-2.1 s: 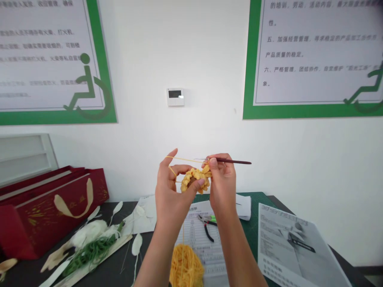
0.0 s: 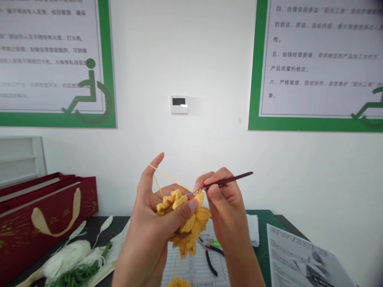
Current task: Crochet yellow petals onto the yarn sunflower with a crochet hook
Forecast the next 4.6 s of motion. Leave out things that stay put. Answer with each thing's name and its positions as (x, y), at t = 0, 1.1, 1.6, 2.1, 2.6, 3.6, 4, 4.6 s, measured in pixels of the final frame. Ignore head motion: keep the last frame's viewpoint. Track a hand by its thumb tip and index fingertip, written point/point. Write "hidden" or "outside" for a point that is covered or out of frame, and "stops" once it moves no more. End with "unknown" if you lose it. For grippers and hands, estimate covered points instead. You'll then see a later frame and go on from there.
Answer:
yellow crocheted sunflower: (184, 219) (180, 216) (174, 213) (176, 212) (175, 215) (170, 208) (180, 218) (179, 218)
crochet hook with dark red handle: (221, 183) (257, 190) (255, 239) (258, 226) (246, 230) (250, 227) (218, 184) (219, 183)
left hand: (201, 194)/(161, 157) (202, 200)/(174, 163) (200, 196)/(168, 163) (196, 188)/(162, 164) (198, 188)/(165, 165) (192, 185)/(157, 159) (200, 199)/(174, 163) (202, 195)/(172, 164)
right hand: (209, 183)/(210, 187) (226, 197)/(222, 199) (213, 206)/(205, 218) (216, 203)/(211, 201) (209, 204)/(203, 202) (210, 203)/(204, 204) (208, 178)/(214, 197) (211, 175)/(211, 195)

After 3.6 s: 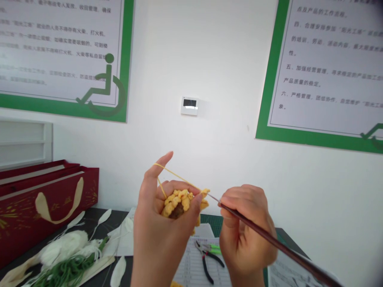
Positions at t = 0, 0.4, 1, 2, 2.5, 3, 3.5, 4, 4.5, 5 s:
yellow crocheted sunflower: (183, 207) (191, 218) (191, 218) (187, 218) (201, 237) (196, 242) (186, 223) (188, 225) stops
crochet hook with dark red handle: (266, 236) (231, 189) (231, 188) (237, 191) (270, 244) (247, 192) (240, 209) (226, 188) (237, 186) (255, 192)
left hand: (206, 187)/(171, 157) (214, 202)/(186, 162) (216, 198)/(184, 163) (211, 196)/(183, 162) (227, 217)/(205, 174) (218, 229)/(209, 180) (212, 206)/(185, 166) (212, 206)/(190, 169) (214, 204)/(198, 179) (212, 206)/(201, 183)
right hand: (224, 207)/(218, 207) (222, 181)/(225, 201) (224, 179)/(221, 199) (221, 186)/(223, 201) (225, 215)/(221, 220) (246, 186)/(239, 202) (210, 200)/(215, 203) (214, 188)/(211, 191) (227, 187)/(222, 192) (233, 196)/(227, 201)

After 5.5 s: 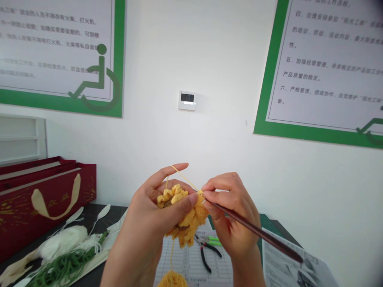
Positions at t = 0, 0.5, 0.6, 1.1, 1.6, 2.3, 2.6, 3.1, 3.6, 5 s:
yellow crocheted sunflower: (183, 213) (187, 211) (184, 207) (185, 213) (192, 218) (191, 222) (188, 219) (191, 217) (194, 235) (196, 206)
crochet hook with dark red handle: (250, 226) (221, 235) (238, 231) (226, 179) (231, 239) (233, 182) (226, 182) (232, 236) (235, 184) (238, 190)
left hand: (206, 193)/(186, 167) (211, 190)/(190, 164) (208, 190)/(188, 164) (208, 194)/(196, 175) (213, 195)/(202, 173) (213, 206)/(205, 190) (215, 201)/(201, 174) (217, 195)/(202, 173) (220, 215)/(211, 197) (201, 211)/(199, 162)
right hand: (207, 200)/(203, 205) (209, 195)/(203, 203) (213, 198)/(204, 200) (218, 172)/(219, 194) (215, 194)/(208, 205) (228, 177)/(222, 191) (215, 179)/(214, 195) (213, 197)/(207, 207) (235, 178)/(230, 194) (221, 179)/(224, 182)

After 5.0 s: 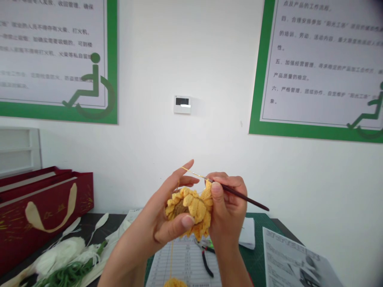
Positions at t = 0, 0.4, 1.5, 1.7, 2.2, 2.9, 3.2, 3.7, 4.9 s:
yellow crocheted sunflower: (191, 210) (204, 200) (193, 204) (199, 213) (191, 210) (189, 210) (188, 209) (186, 208) (185, 205)
crochet hook with dark red handle: (232, 191) (250, 195) (262, 212) (257, 217) (241, 182) (251, 181) (266, 187) (246, 242) (235, 183)
left hand: (196, 214)/(194, 166) (225, 213)/(204, 158) (223, 209)/(190, 157) (223, 215)/(203, 165) (218, 217)/(199, 166) (215, 214)/(202, 171) (212, 213)/(199, 172) (215, 207)/(197, 169) (206, 202)/(195, 171)
right hand: (216, 182)/(219, 185) (232, 181)/(236, 184) (220, 189)/(219, 189) (229, 193)/(232, 193) (232, 183)/(227, 184) (242, 183)/(235, 187) (242, 192)/(234, 194) (215, 201)/(207, 208) (218, 178)/(221, 190)

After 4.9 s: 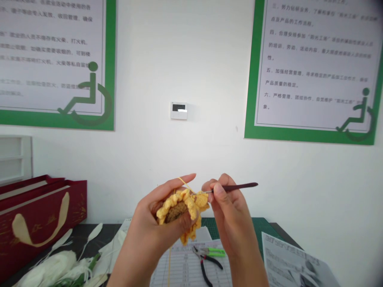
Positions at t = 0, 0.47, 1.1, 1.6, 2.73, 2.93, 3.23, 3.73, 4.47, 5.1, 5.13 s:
yellow crocheted sunflower: (181, 212) (196, 224) (190, 226) (193, 225) (180, 216) (182, 220) (182, 220) (198, 220) (202, 213) (236, 211) (236, 211)
crochet hook with dark red handle: (230, 188) (260, 220) (237, 189) (230, 191) (228, 189) (236, 195) (239, 198) (238, 184) (240, 181) (246, 182) (246, 182)
left hand: (202, 209)/(192, 177) (218, 222)/(207, 181) (212, 234)/(203, 198) (218, 222)/(200, 178) (204, 211)/(191, 188) (208, 215)/(193, 188) (211, 218)/(196, 189) unknown
right hand: (214, 184)/(217, 196) (231, 205)/(226, 209) (234, 185)/(228, 202) (224, 186)/(225, 204) (213, 185)/(214, 195) (211, 191)/(213, 194) (208, 195)/(214, 196) (218, 181)/(220, 186) (222, 177)/(226, 181) (238, 171)/(233, 188) (238, 171)/(233, 187)

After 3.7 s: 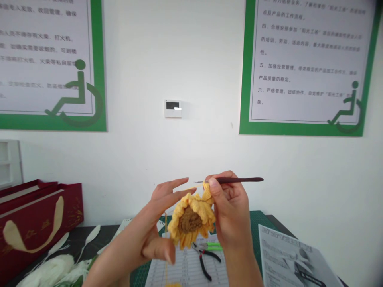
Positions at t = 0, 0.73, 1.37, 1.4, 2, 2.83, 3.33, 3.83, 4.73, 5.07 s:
yellow crocheted sunflower: (191, 218) (196, 211) (230, 207) (230, 206) (221, 203) (218, 206) (207, 209) (198, 214) (188, 218) (186, 218)
crochet hook with dark red handle: (230, 180) (233, 177) (239, 178) (239, 178) (235, 177) (236, 174) (236, 174) (228, 178) (218, 180) (218, 180)
right hand: (211, 178)/(213, 183) (215, 174)/(219, 178) (230, 168)/(226, 184) (230, 167)/(226, 184) (224, 170)/(226, 180) (225, 170)/(226, 177) (215, 174)/(220, 177) (207, 178)/(208, 181) (195, 185)/(195, 186) (196, 182)/(197, 184)

